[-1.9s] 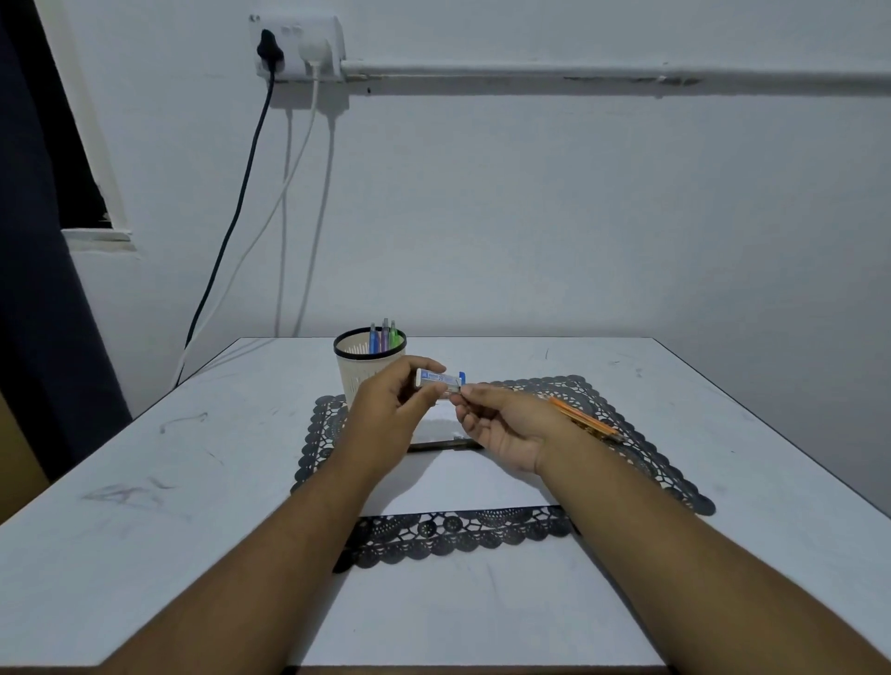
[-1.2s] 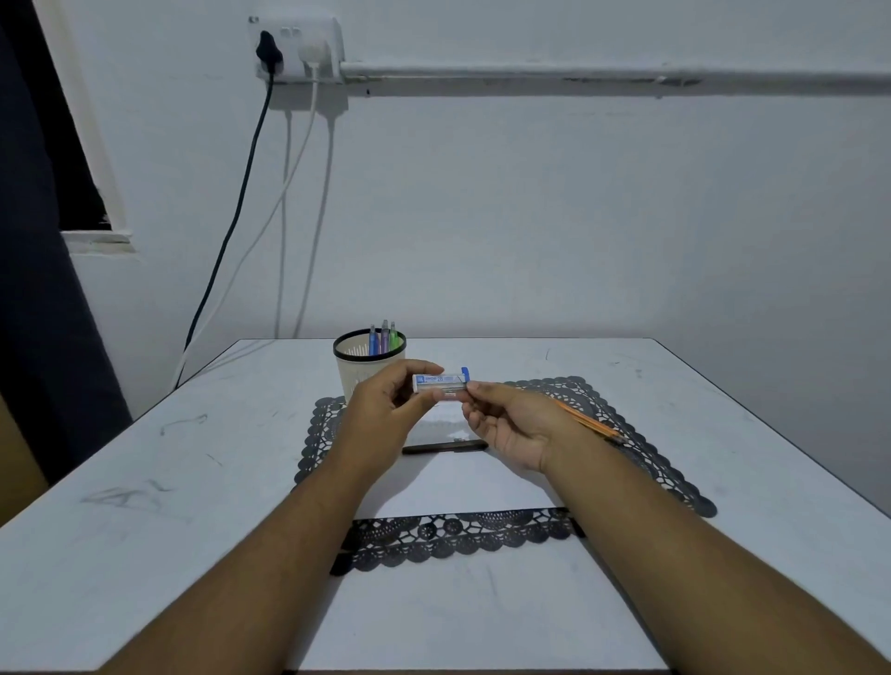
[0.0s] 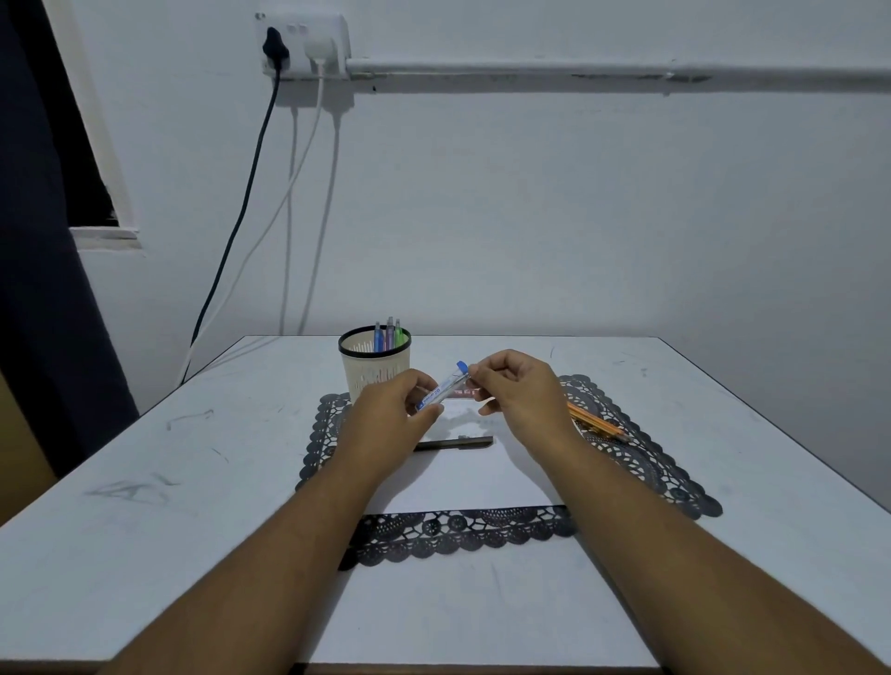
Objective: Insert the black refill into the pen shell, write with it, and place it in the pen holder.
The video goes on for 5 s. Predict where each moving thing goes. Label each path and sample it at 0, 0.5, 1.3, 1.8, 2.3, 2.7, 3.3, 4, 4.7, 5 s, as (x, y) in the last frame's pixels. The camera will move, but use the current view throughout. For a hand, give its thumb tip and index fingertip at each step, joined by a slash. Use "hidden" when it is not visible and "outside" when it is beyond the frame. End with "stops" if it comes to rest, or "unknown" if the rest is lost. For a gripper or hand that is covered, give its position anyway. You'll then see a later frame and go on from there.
left hand: (440, 405)/(438, 389) (444, 407)/(441, 391) (446, 403)/(442, 388) (445, 409)/(442, 391) (439, 403)/(441, 388) (437, 382)/(438, 359) (433, 385)/(437, 367) (435, 396)/(437, 384) (442, 405)/(444, 398) (444, 407)/(445, 401)
right hand: (473, 370)/(474, 377) (485, 368)/(481, 368) (484, 369)/(484, 369) (483, 370)/(485, 368) (476, 377)/(473, 379) (462, 391)/(457, 393) (475, 387)/(466, 387) (477, 380)/(482, 386) (482, 376)/(478, 380) (478, 371)/(479, 379)

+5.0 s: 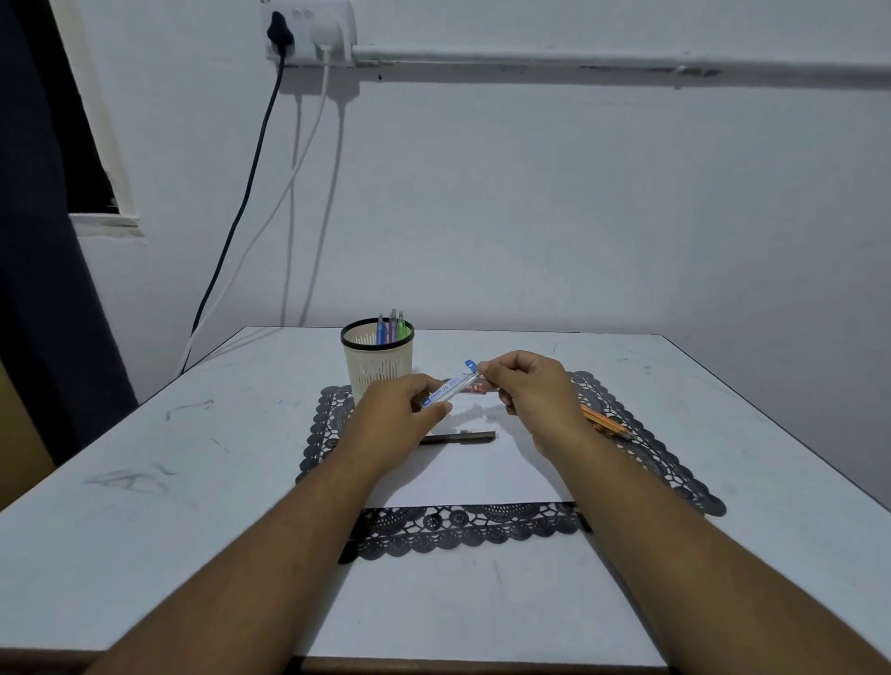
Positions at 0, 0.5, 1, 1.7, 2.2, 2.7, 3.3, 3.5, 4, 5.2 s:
clear lead refill case with blue cap: (451, 385) (449, 380) (451, 381) (451, 383) (454, 387) (465, 395) (454, 369) (448, 365) (427, 349) (441, 348)
left hand: (447, 402)/(448, 395) (447, 397)/(450, 393) (449, 399)/(451, 391) (444, 400)/(450, 392) (446, 402)/(454, 389) (454, 414)/(463, 404) (452, 386)/(455, 389) (450, 381)/(453, 389) (430, 370)/(437, 379) (449, 363)/(448, 328)
right hand: (483, 366)/(483, 373) (482, 366)/(483, 368) (486, 367)/(482, 371) (485, 383)/(478, 380) (487, 386)/(492, 377) (490, 393)/(498, 381) (441, 333)/(464, 337) (432, 318)/(455, 333) (521, 399)/(517, 364) (519, 401)/(506, 361)

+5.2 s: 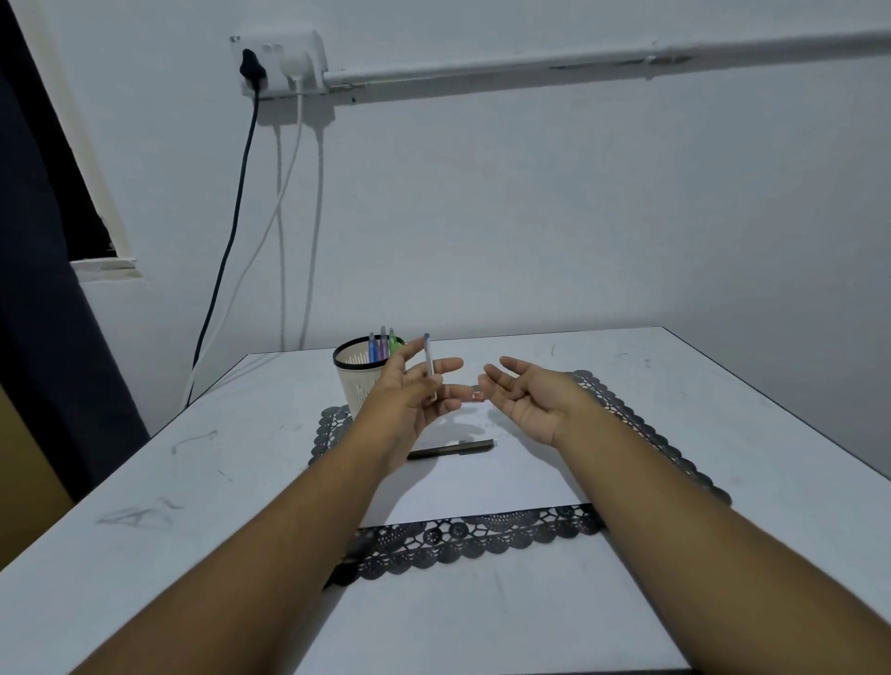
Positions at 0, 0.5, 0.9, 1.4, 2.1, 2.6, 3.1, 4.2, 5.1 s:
clear lead refill case with blue cap: (429, 362) (458, 361) hidden hidden hidden hidden hidden hidden (467, 398)
black mechanical pen: (448, 450) (448, 450) (448, 450) (448, 450) (448, 450) (448, 450) (448, 450) (448, 450) (466, 445)
left hand: (438, 377)/(434, 341) (449, 374)/(464, 350) (455, 386)/(469, 366) (489, 397)/(499, 390) (483, 404)/(485, 406) (473, 406)/(474, 407) (447, 373)/(449, 378) (458, 386)/(457, 390) (459, 442)/(466, 428)
right hand: (513, 408)/(498, 369) (538, 390)/(528, 367) (542, 398)/(534, 368) (499, 391)/(515, 354) (495, 355)/(483, 374) (490, 339)/(476, 353) (455, 375)/(442, 379) (467, 374)/(466, 368) (500, 371)/(493, 367)

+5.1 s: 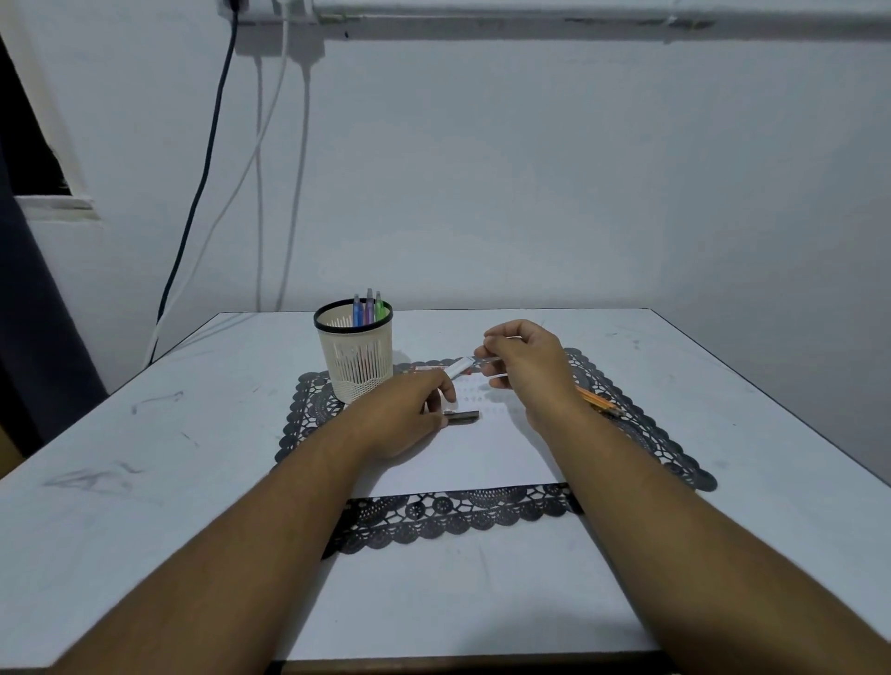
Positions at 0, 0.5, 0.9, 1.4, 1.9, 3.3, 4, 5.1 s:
black mechanical pen: (452, 418) (442, 383) (455, 400) (458, 402) (460, 403) (437, 358) stops
left hand: (445, 414)/(453, 400) (457, 400)/(451, 399) (451, 404)/(450, 409) (448, 402)/(442, 402) (442, 399)/(441, 396) (447, 361)/(436, 387) stops
right hand: (493, 342)/(486, 338) (500, 339)/(494, 335) (498, 343)/(493, 338) (492, 348)/(487, 345) (488, 351)/(482, 349) (472, 336)/(473, 336) (466, 338)/(465, 339) (467, 337)/(465, 340)

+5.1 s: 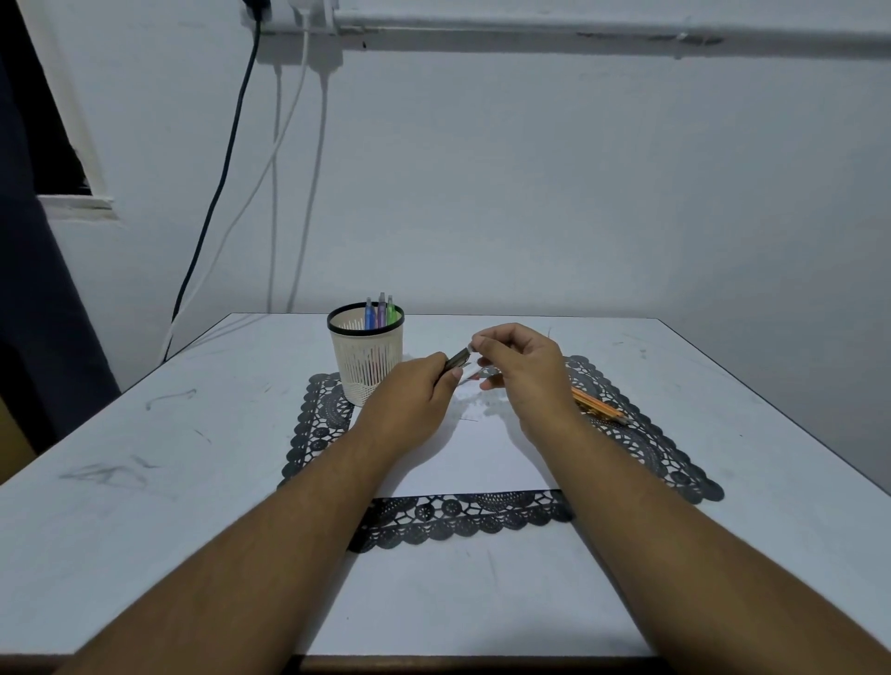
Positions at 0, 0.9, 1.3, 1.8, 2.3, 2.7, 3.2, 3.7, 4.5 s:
black mechanical pen: (451, 363) (449, 362) (450, 361) (448, 360) (449, 360) (451, 361) (449, 359) (429, 366) (433, 398)
left hand: (457, 367)/(442, 391) (456, 365)/(441, 389) (455, 366)/(440, 390) (455, 366)/(440, 388) (454, 365)/(440, 389) (456, 367)/(441, 390) (454, 362)/(444, 387) (437, 367)/(455, 365) (444, 383)/(467, 384)
right hand: (477, 342)/(476, 344) (477, 344)/(474, 346) (477, 345)/(473, 347) (474, 345)/(471, 346) (479, 340)/(470, 344) (479, 341)/(472, 347) (477, 342)/(463, 347) (471, 358)/(458, 355) (446, 405)/(442, 403)

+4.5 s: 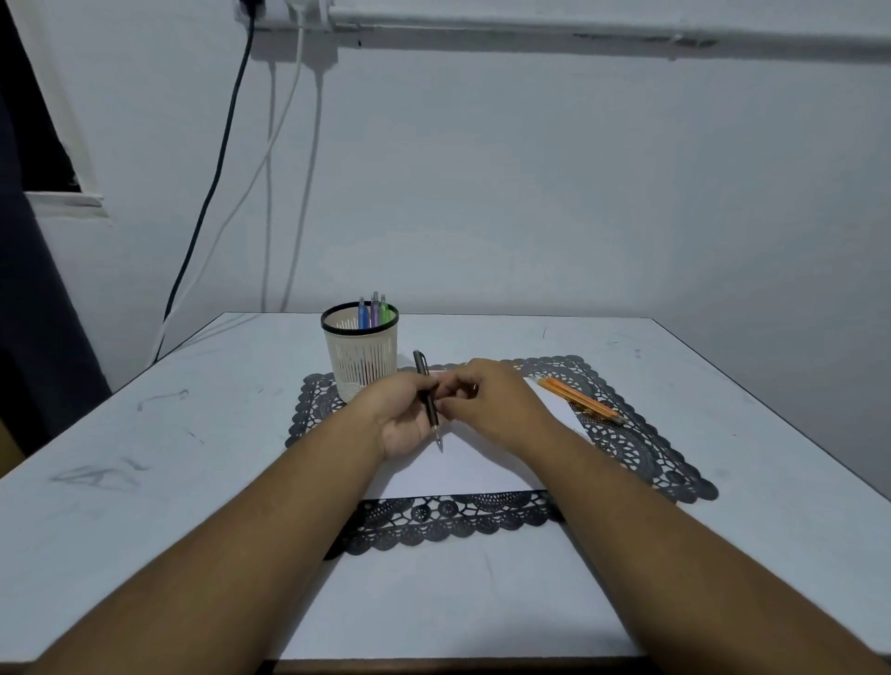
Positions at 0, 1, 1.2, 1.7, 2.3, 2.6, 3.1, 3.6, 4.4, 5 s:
black mechanical pen: (429, 398) (445, 366) (445, 362) (442, 361) (448, 364) (448, 368) (445, 364) (434, 351) (445, 366) (444, 367)
left hand: (440, 383)/(464, 384) (456, 370)/(447, 390) (453, 370)/(444, 393) (448, 369)/(438, 387) (452, 372)/(439, 389) (449, 376)/(438, 387) (445, 372)/(435, 385) (444, 364)/(447, 358) (448, 361)/(451, 381) (452, 364)/(459, 383)
right hand: (442, 405)/(438, 403) (482, 337)/(489, 333) (473, 339)/(476, 342) (466, 343)/(469, 353) (471, 339)/(475, 349) (472, 345)/(475, 355) (476, 339)/(466, 348) (449, 380)/(451, 370) (485, 357)/(483, 359) (476, 354)/(473, 358)

